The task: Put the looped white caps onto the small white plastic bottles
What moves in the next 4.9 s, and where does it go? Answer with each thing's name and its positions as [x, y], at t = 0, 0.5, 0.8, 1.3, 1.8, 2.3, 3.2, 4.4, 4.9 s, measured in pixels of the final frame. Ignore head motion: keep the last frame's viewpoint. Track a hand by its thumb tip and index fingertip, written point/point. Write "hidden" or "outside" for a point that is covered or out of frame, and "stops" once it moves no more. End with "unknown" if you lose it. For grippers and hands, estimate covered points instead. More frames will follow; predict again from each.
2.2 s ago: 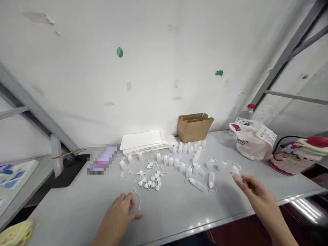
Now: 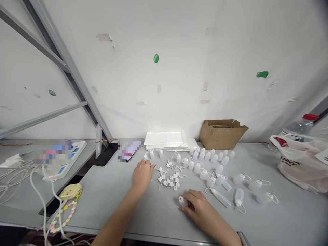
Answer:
small white plastic bottle: [182, 202] [180, 187] [175, 182] [174, 183] [177, 184] [175, 190] [174, 186] [169, 185] [170, 183]
thin white cap loop: hidden [149, 162] [160, 173] [163, 174] [165, 173] [165, 176] [163, 178] [162, 176] [160, 168]
left hand: [153, 164]/[152, 167] [154, 160]/[154, 159] [166, 172]/[167, 171] [168, 172]/[172, 174] [171, 180]/[177, 172] [172, 179]/[178, 178] [171, 179]/[178, 182] [163, 174]/[172, 174] [162, 171]/[172, 172]
right hand: [184, 207]/[182, 206] [179, 190]/[177, 188] [174, 187]/[172, 186] [172, 188]/[170, 184] [176, 187]/[176, 187] [173, 193]/[169, 188] [173, 186]/[170, 190] [169, 189]/[166, 187] [176, 181]/[168, 194]

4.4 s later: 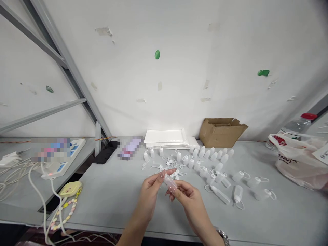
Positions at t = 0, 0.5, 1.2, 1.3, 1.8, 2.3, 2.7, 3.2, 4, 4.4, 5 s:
small white plastic bottle: [171, 182] [171, 180] [171, 181] [170, 184] [194, 174] [191, 175] [180, 193] [178, 191] [174, 188] [173, 186] [171, 186]
thin white cap loop: [163, 173] [162, 166] [160, 166] [160, 169] [190, 161] [184, 164] [169, 172] [165, 173] [162, 172] [162, 175] hidden
white nozzle cap: hidden hidden hidden hidden [161, 175] [167, 177] [173, 178] [173, 181] [167, 180] stops
left hand: [164, 171]/[173, 172] [163, 168]/[173, 169] [162, 169]/[172, 168] [167, 172]/[172, 172] [165, 176]/[166, 169] [172, 169]/[174, 170] [173, 169]/[175, 174] [173, 173]/[174, 169] [166, 174]/[165, 170] [165, 174]/[164, 171] [165, 177]/[163, 175]
right hand: [170, 185]/[167, 184] [177, 178]/[169, 190] [178, 178]/[170, 191] [176, 179]/[167, 192] [196, 174]/[189, 177] [191, 177]/[185, 180] [181, 188]/[175, 203] [181, 184]/[173, 199] [178, 179]/[170, 189] [177, 176]/[170, 201] [168, 189]/[168, 188]

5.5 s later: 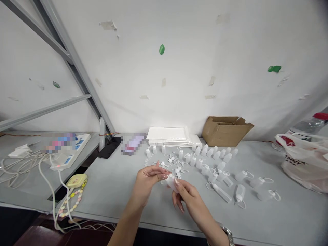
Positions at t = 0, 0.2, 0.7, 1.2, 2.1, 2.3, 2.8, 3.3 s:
small white plastic bottle: [173, 184] [174, 182] [176, 178] [176, 182] [176, 182] [177, 183] [178, 185] [175, 180]
thin white cap loop: hidden hidden [166, 166] [164, 166] [163, 176] stops
white nozzle cap: [169, 178] [168, 176] [171, 170] [169, 175] [170, 176] [170, 177] [171, 178] [169, 175]
left hand: [167, 174]/[165, 171] [167, 172]/[164, 171] [159, 161]/[165, 161] [159, 160]/[165, 160] [164, 165]/[169, 168] [164, 166]/[169, 168] [167, 170]/[171, 174] [164, 165]/[170, 168]
right hand: [174, 180]/[169, 190] [171, 182]/[170, 187] [179, 175]/[173, 188] [178, 176]/[172, 191] [180, 180]/[175, 193] [179, 179]/[174, 193] [176, 184]/[175, 195] [175, 181]/[172, 190]

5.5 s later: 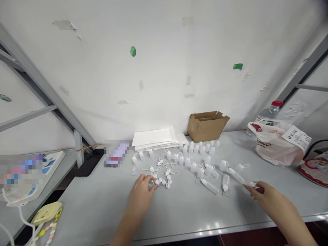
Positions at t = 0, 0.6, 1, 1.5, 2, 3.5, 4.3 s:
small white plastic bottle with looped cap: [250, 188] [233, 174] hidden hidden hidden [226, 175] [226, 175]
small white plastic bottle: hidden hidden hidden hidden [193, 147] [171, 197] [161, 185]
thin white cap loop: hidden hidden hidden hidden hidden [151, 172] [142, 170]
left hand: [155, 184]/[155, 181] [156, 184]/[155, 178] [155, 182]/[155, 177] [156, 186]/[162, 180] [153, 184]/[155, 180] [150, 171]/[151, 173] [143, 169]/[144, 168]
right hand: [245, 183]/[251, 192] [231, 174]/[235, 175] [226, 161]/[229, 157] [193, 149]/[193, 143] [193, 149]/[194, 148] [170, 202]/[169, 203] [159, 190]/[161, 194]

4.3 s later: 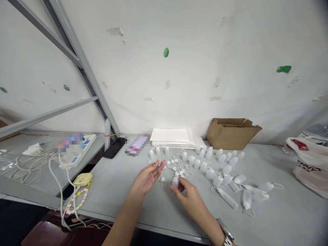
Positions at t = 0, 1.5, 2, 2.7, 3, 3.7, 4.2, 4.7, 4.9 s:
small white plastic bottle: [175, 182] [176, 182] [174, 180] [176, 181] [175, 180] [176, 181] [176, 188] [175, 177] [186, 171]
thin white cap loop: [158, 163] [168, 172] [168, 172] [165, 170] [167, 171] [170, 169] [169, 170] [169, 164] [181, 155]
left hand: [159, 163]/[160, 163] [172, 170]/[176, 171] [170, 170]/[176, 171] [173, 170]/[178, 172] [172, 171]/[178, 175] [172, 171]/[180, 171] [173, 175]/[181, 179] [163, 169]/[171, 168] [160, 179]/[161, 170]
right hand: [172, 186]/[174, 190] [173, 181]/[174, 186] [173, 181]/[170, 178] [177, 185]/[175, 177] [175, 178]/[173, 188] [178, 180]/[173, 189] [179, 183]/[177, 197] [178, 181]/[173, 187] [188, 175]/[182, 178]

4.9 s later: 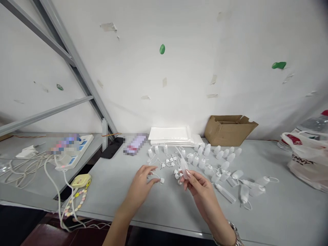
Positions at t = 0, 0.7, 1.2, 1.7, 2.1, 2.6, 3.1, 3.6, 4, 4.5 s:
small white plastic bottle: [184, 169] [181, 171] [183, 170] [182, 170] [175, 179] [175, 181] [174, 180] [170, 180] [170, 180] [167, 188]
thin white cap loop: [179, 153] [174, 156] [175, 155] [175, 157] [166, 169] [165, 169] [170, 165] [165, 166] [163, 164] [156, 175]
white nozzle cap: [162, 180] [159, 174] [151, 172] [159, 174] [166, 175] [169, 174] [167, 183] [163, 189] [157, 182] [162, 180]
left hand: [159, 177]/[160, 169] [160, 173]/[163, 171] [154, 173]/[155, 169] [161, 175]/[160, 175] [168, 177]/[167, 174] [167, 170]/[170, 171] [169, 169]/[174, 169] [170, 171]/[172, 165] [160, 163]/[166, 161] [164, 165]/[167, 159]
right hand: [186, 172]/[181, 176] [183, 173]/[179, 179] [185, 172]/[181, 180] [184, 174]/[180, 181] [176, 182]/[175, 188] [176, 182]/[175, 189] [176, 181]/[173, 186] [172, 181]/[171, 186] [173, 183]/[169, 190] [169, 186]/[170, 199]

